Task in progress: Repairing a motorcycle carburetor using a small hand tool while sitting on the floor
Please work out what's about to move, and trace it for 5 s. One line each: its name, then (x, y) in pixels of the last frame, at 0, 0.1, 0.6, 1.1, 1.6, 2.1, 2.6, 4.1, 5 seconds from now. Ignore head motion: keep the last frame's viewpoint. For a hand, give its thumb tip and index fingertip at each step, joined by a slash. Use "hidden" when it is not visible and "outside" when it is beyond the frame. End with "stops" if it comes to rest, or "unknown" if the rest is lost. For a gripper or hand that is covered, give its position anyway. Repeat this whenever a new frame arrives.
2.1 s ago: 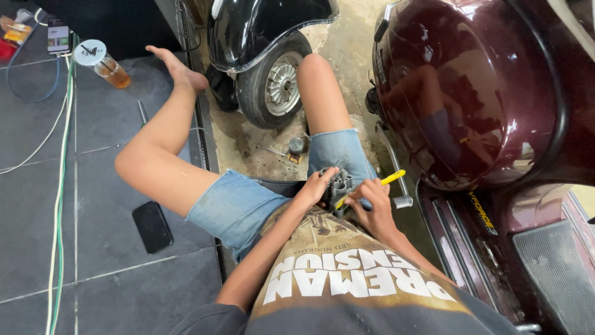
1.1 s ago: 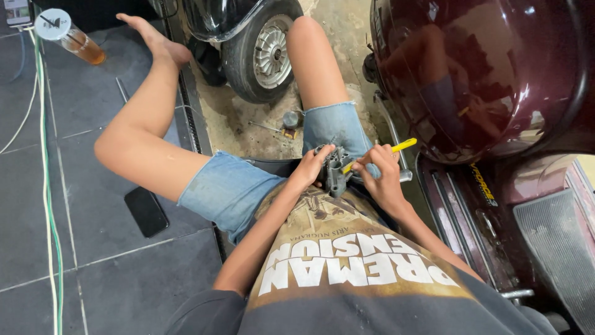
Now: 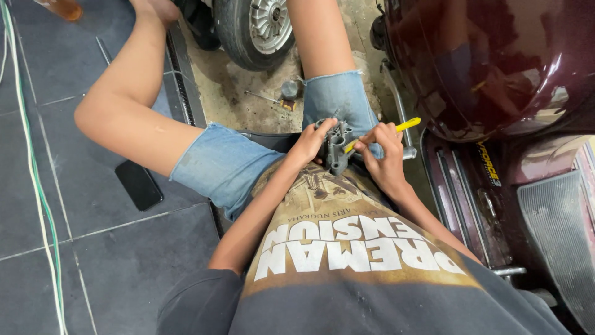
yellow utility knife: (381, 135) (376, 138) (375, 149) (387, 138) (385, 123) (387, 138) (395, 129) (393, 126) (389, 122)
right hand: (352, 144)/(361, 146) (347, 149)/(356, 149) (345, 158)/(357, 158) (357, 147)/(366, 146) (355, 131)/(364, 133) (357, 143)/(368, 145) (362, 136)/(373, 139) (360, 134)/(371, 138) (356, 132)/(366, 135)

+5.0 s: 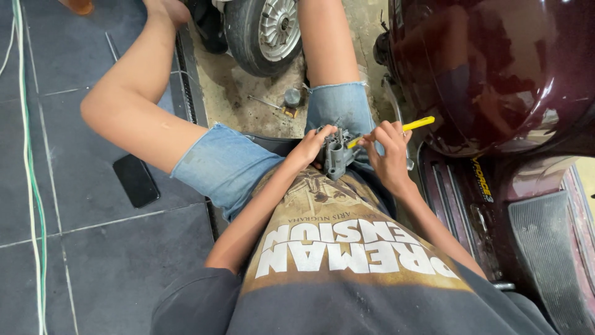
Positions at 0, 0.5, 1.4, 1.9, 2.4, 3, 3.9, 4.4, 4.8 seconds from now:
yellow utility knife: (390, 132) (389, 139) (389, 145) (385, 132) (386, 131) (390, 153) (392, 137) (386, 150) (389, 146)
right hand: (359, 140)/(368, 143) (360, 147)/(367, 150) (358, 152)/(370, 153) (354, 140)/(365, 144) (355, 138)/(366, 142) (360, 157)/(371, 157) (359, 148)/(370, 150) stops

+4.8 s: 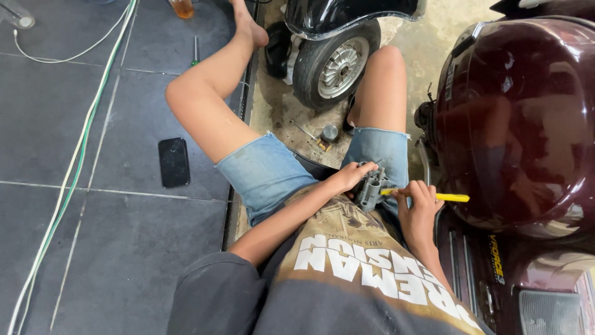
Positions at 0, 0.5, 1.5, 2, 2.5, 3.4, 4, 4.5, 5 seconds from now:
yellow utility knife: (424, 195) (424, 192) (427, 193) (430, 182) (431, 189) (423, 195) (434, 194) (431, 185) (427, 198)
right hand: (393, 193)/(403, 196) (393, 189)/(403, 192) (397, 189)/(404, 197) (398, 181)/(406, 188) (397, 185)/(406, 194) (393, 190)/(399, 197) (400, 189)/(408, 196) (398, 181)/(405, 191) (395, 191)/(402, 200)

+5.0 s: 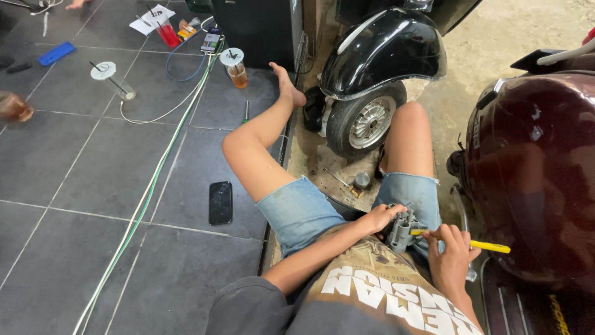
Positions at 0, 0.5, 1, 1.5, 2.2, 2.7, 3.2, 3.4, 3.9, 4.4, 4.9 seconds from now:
left hand: (404, 206)/(407, 212) (404, 206)/(405, 216) (403, 207)/(406, 215) (401, 205)/(407, 213) (401, 206)/(407, 213) (401, 207)/(406, 214) (401, 206)/(406, 214) (401, 207)/(407, 214) (401, 207)/(407, 213) (403, 208)/(397, 222) (403, 208)/(395, 223)

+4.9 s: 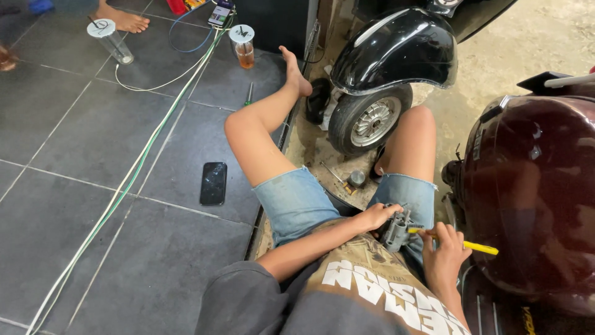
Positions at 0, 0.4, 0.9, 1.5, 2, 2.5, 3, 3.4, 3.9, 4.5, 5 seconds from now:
yellow utility knife: (453, 241) (454, 242) (455, 236) (445, 255) (447, 248) (453, 239) (451, 240) (453, 237) (453, 240) (442, 244) (446, 230)
right hand: (420, 234)/(429, 242) (421, 234)/(429, 242) (422, 231)/(431, 236) (414, 248)/(423, 250) (418, 241)/(425, 246) (419, 233)/(428, 239) (419, 235)/(427, 239) (422, 232)/(430, 236) (420, 233)/(429, 238) (414, 241)/(424, 244) (417, 229)/(426, 233)

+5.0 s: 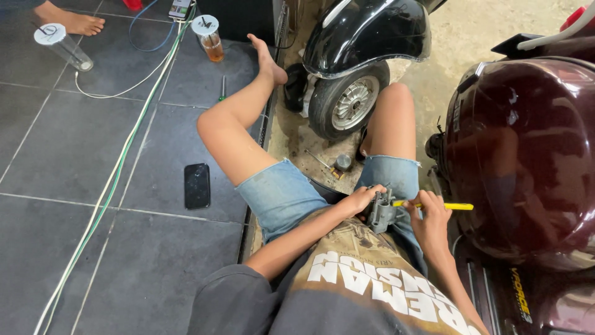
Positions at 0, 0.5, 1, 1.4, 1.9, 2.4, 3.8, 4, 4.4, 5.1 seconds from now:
yellow utility knife: (431, 205) (434, 209) (434, 215) (433, 217) (439, 215) (436, 212) (434, 201) (439, 200) (439, 201) (443, 195)

